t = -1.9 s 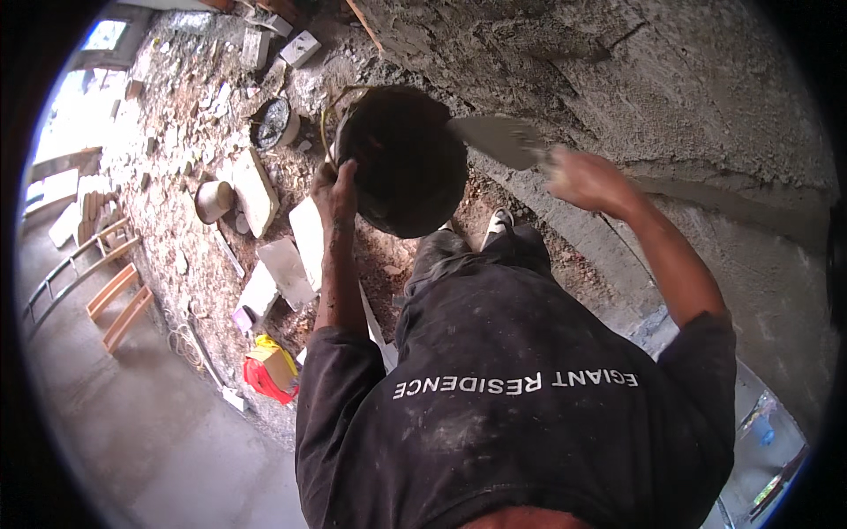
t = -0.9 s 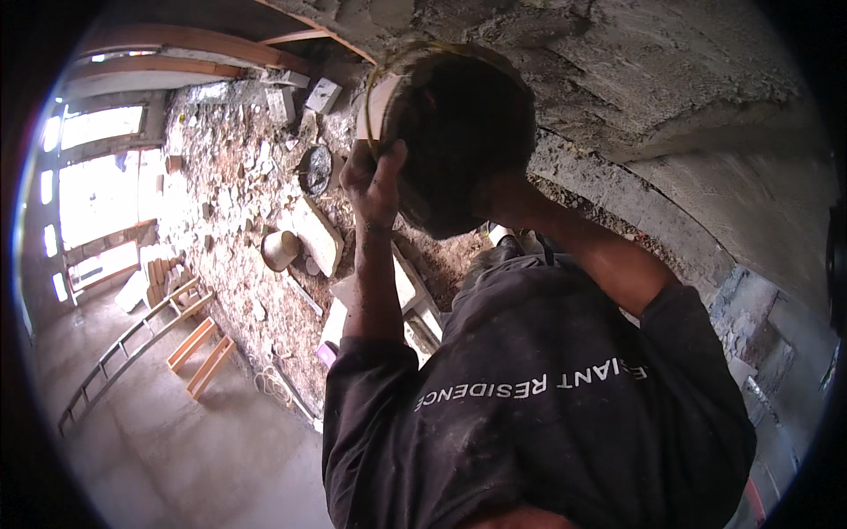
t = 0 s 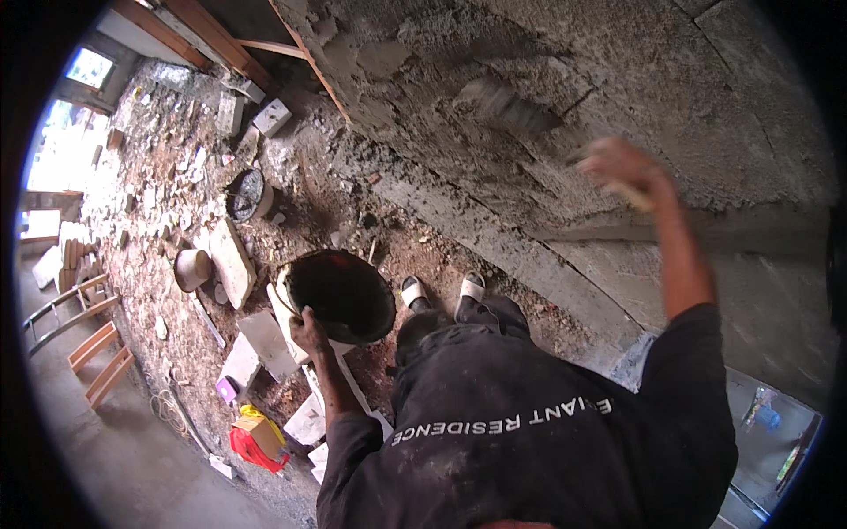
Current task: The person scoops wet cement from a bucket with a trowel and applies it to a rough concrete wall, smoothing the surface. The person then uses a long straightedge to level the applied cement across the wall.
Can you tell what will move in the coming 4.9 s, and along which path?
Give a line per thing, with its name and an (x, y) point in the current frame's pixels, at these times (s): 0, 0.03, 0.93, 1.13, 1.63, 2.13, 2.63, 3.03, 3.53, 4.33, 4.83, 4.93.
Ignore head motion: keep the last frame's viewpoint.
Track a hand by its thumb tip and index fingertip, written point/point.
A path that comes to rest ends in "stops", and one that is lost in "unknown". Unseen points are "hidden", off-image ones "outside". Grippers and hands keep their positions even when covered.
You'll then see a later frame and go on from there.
metal trowel with wooden handle: (527, 116) (562, 126) hidden hidden hidden hidden hidden hidden hidden (375, 282) (631, 149) (604, 184)
nearly empty cement bucket: (337, 298) (335, 300) (381, 218) (400, 225) (405, 225) (399, 218) (413, 226) (415, 227) (439, 226) (335, 306) (319, 315) (322, 305)
left hand: (305, 311)/(308, 320) (304, 312)/(307, 323) (325, 226)/(325, 235) (332, 232)/(332, 233) (330, 223)/(330, 219) (322, 212)/(322, 213) (360, 212)/(355, 219) (363, 212)/(354, 223) (383, 214)/(376, 224) (306, 311)/(310, 320) (298, 337)/(300, 343) (299, 329)/(304, 335)
right hand: (595, 176)/(594, 168) (615, 159)/(617, 153) (466, 241)/(472, 233) (456, 224)/(457, 212) (446, 223)/(437, 208) (439, 236)/(426, 207) (457, 259)/(445, 226) (472, 255)/(472, 247) (467, 240)/(464, 231) (456, 303)/(446, 273) (669, 217)/(671, 225) (628, 240)/(633, 252)

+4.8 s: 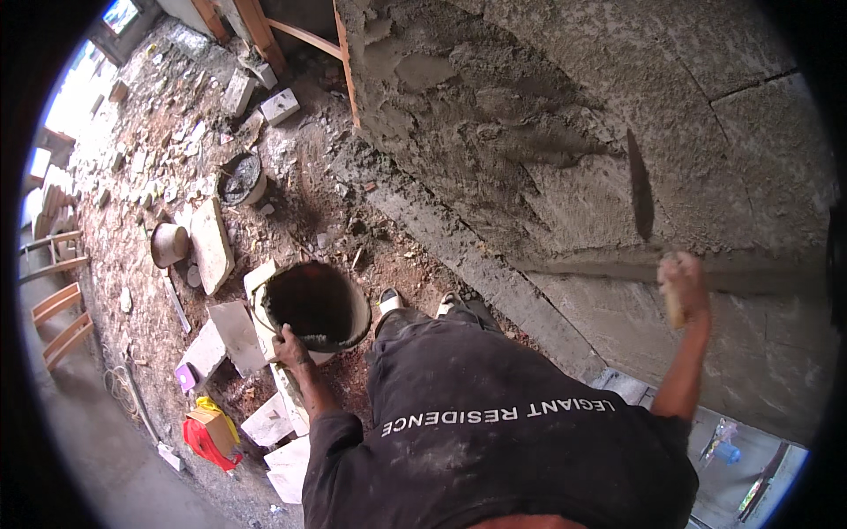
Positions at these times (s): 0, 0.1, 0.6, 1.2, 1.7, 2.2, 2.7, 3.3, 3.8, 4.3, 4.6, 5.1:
metal trowel with wooden handle: (642, 201) (609, 228) (513, 216) (511, 118) (598, 137) (503, 212) (522, 181) (416, 199) (393, 267) (389, 373) (394, 397) (391, 447)
nearly empty cement bucket: (312, 305) (320, 295) (304, 296) (315, 334) (332, 274) (307, 298) (296, 313) (237, 294) (179, 289) stops
bucket full of wet cement: (242, 180) (242, 180) (242, 180) (242, 180) (242, 180) (242, 180) (242, 180) (242, 180) (242, 180) (260, 182) (313, 224) (397, 272)
left hand: (286, 324)/(285, 331) (287, 316)/(290, 324) (271, 316)/(273, 327) (288, 341)/(291, 347) (305, 279)/(309, 293) (289, 300)/(290, 309) (264, 318)/(270, 330) (200, 284)/(212, 295) (215, 187)/(218, 193) (240, 184)/(245, 190) (287, 210)/(293, 226) (375, 269)/(379, 272)
right hand: (665, 260)/(664, 268) (623, 278)/(624, 290) (513, 268)/(529, 256) (522, 167)/(536, 153) (604, 198)/(609, 198) (517, 225)/(526, 216) (529, 215)/(537, 213) (418, 223)/(432, 224) (377, 295)/(390, 298) (364, 390)/(371, 397) (373, 412)/(371, 422) (369, 457)/(369, 464)

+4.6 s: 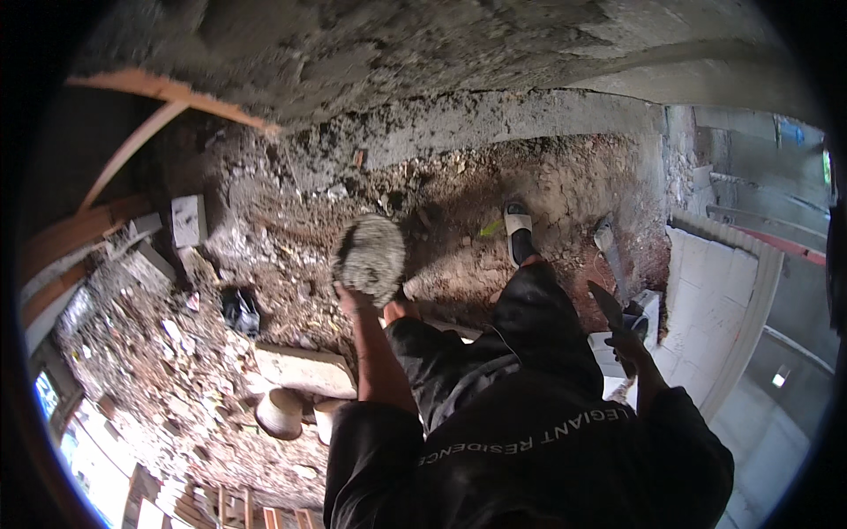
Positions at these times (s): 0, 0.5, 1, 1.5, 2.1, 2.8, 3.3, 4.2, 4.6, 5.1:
metal trowel with wooden handle: (607, 307) (623, 336) (650, 253) (632, 250) (569, 306) (647, 131) (566, 180) (536, 186) (616, 198) (679, 35)
bucket full of wet cement: (371, 259) (475, 199) (491, 198) stops
left hand: (335, 283)/(355, 283) (460, 220)/(460, 216) (538, 252)/(529, 253) (639, 241)/(628, 239) (601, 265)/(588, 266) (604, 307)/(592, 308) (533, 221)/(523, 223) (599, 296)/(598, 297) (583, 302)/(577, 303) (545, 342)/(541, 344)
right hand: (609, 336)/(612, 343) (620, 361)/(624, 365) (654, 271)/(653, 263) (696, 277)/(689, 252) (701, 188)/(681, 171) (676, 167)/(665, 144) (596, 179)/(593, 168) (571, 175)/(563, 161) (663, 165)/(642, 150) (731, 73)/(718, 58)

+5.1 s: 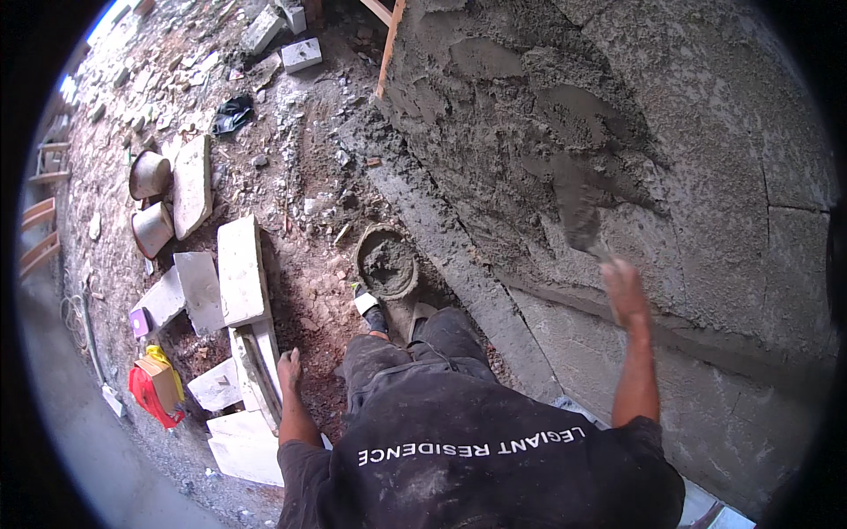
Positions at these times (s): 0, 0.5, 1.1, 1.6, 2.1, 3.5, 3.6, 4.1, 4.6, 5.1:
metal trowel with wooden handle: (578, 218) (458, 220) (397, 268) (385, 239) (546, 154) (567, 331) (557, 333) (561, 352) (565, 367) (567, 379)
left hand: (295, 349)/(291, 354) (319, 342)/(315, 344) (399, 374)/(380, 373) (362, 357)/(346, 357) (332, 354)/(322, 357) (549, 218)/(561, 230) (748, 394)/(739, 397) (736, 519)/(728, 518) outside (432, 363)/(432, 347)
right hand: (603, 268)/(606, 265) (485, 257)/(494, 247) (407, 280)/(414, 278) (424, 258)/(426, 248) (570, 194)/(567, 199) (563, 317)/(561, 321) (552, 347)/(550, 350) (556, 376)/(553, 379) (565, 394)/(561, 397) (552, 405)/(552, 405)

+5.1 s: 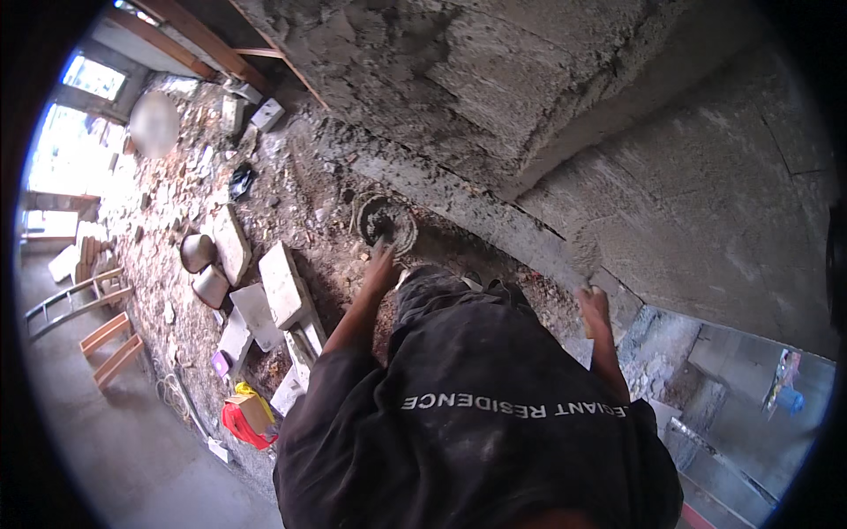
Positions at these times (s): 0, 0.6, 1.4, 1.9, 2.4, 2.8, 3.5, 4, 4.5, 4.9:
metal trowel with wooden handle: (585, 255) (506, 294) (512, 234) (476, 225) (397, 226) (409, 250) (405, 249) (434, 237) (485, 196) (537, 182)
left hand: (405, 271)/(401, 257) (396, 343)/(395, 346) (374, 272)/(383, 277) (383, 256)/(394, 255) (390, 276)/(399, 274) (371, 311)/(364, 314) (379, 338)/(360, 341) unknown
right hand: (578, 291)/(585, 294) (516, 334)/(525, 331) (524, 261)/(531, 262) (482, 242)/(487, 233) (421, 225)/(420, 224) (426, 249)/(435, 243) (426, 255)/(428, 248) (460, 245)/(461, 237) (515, 216)/(517, 210) (557, 214)/(565, 203)

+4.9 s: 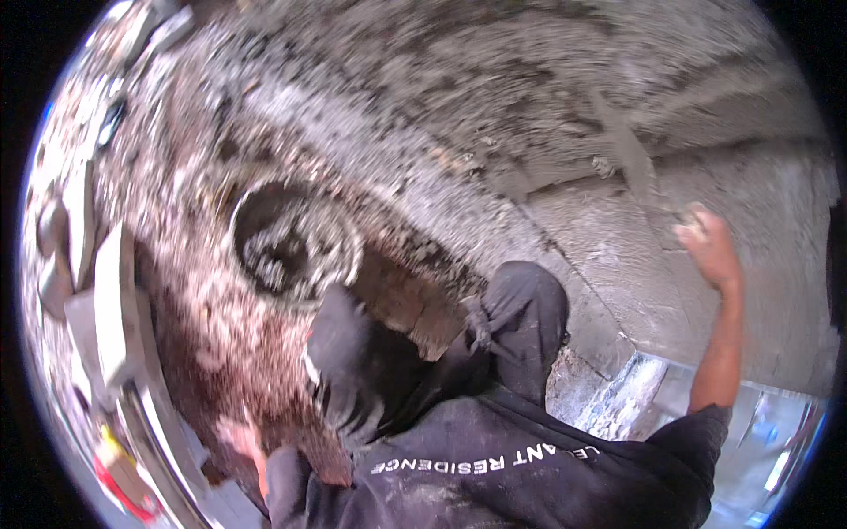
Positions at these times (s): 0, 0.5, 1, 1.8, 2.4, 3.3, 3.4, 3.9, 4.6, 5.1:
metal trowel with wooden handle: (635, 161) (325, 228) (330, 271) (690, 119) (317, 260) (659, 172) (562, 135) (317, 268) (295, 213) (332, 217)
right hand: (676, 233)/(684, 216) (361, 241)/(359, 232) (380, 285)/(373, 266) (724, 196)/(728, 182) (347, 268)/(348, 255) (673, 232)/(671, 219) (613, 222)/(618, 201) (356, 261)/(357, 253) (346, 238)/(353, 219) (372, 219)/(369, 211)

